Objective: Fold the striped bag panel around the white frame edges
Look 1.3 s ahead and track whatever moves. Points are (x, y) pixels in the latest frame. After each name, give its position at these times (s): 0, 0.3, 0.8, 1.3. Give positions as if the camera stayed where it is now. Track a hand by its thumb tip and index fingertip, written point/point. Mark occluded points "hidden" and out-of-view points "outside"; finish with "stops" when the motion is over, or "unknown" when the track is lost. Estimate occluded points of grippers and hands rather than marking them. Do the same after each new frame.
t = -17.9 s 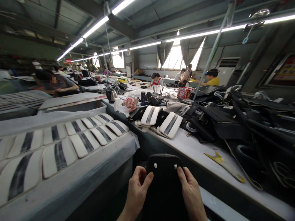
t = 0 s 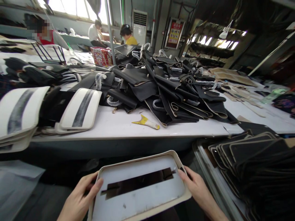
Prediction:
right hand: (180, 169)/(175, 170) (180, 168)/(182, 178) (178, 170)/(179, 181) (177, 173)/(173, 174)

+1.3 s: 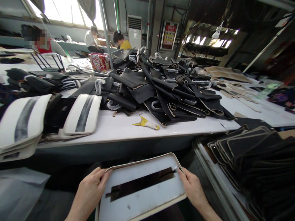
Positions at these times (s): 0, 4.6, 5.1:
black bag body with cream rim: (143, 189) (106, 174) (106, 174)
right hand: (178, 170)/(174, 171) (72, 107)/(69, 117) unknown

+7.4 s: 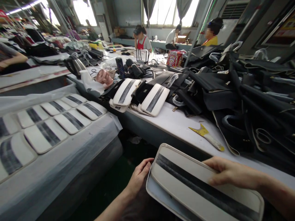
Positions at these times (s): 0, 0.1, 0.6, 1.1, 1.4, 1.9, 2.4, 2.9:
black bag body with cream rim: (152, 193) (152, 196) (151, 192) (150, 192) (149, 192) (147, 191) stops
white bag panel with dark stripe: (205, 189) (205, 192) (191, 189) (195, 190) (196, 189) (200, 191) stops
right hand: (213, 187)/(205, 181) (213, 190)/(204, 184) (200, 181)/(188, 167) (166, 199)/(161, 177) (164, 186)/(162, 173) (164, 182)/(158, 166) (161, 180)/(160, 161) (159, 181)/(160, 161)

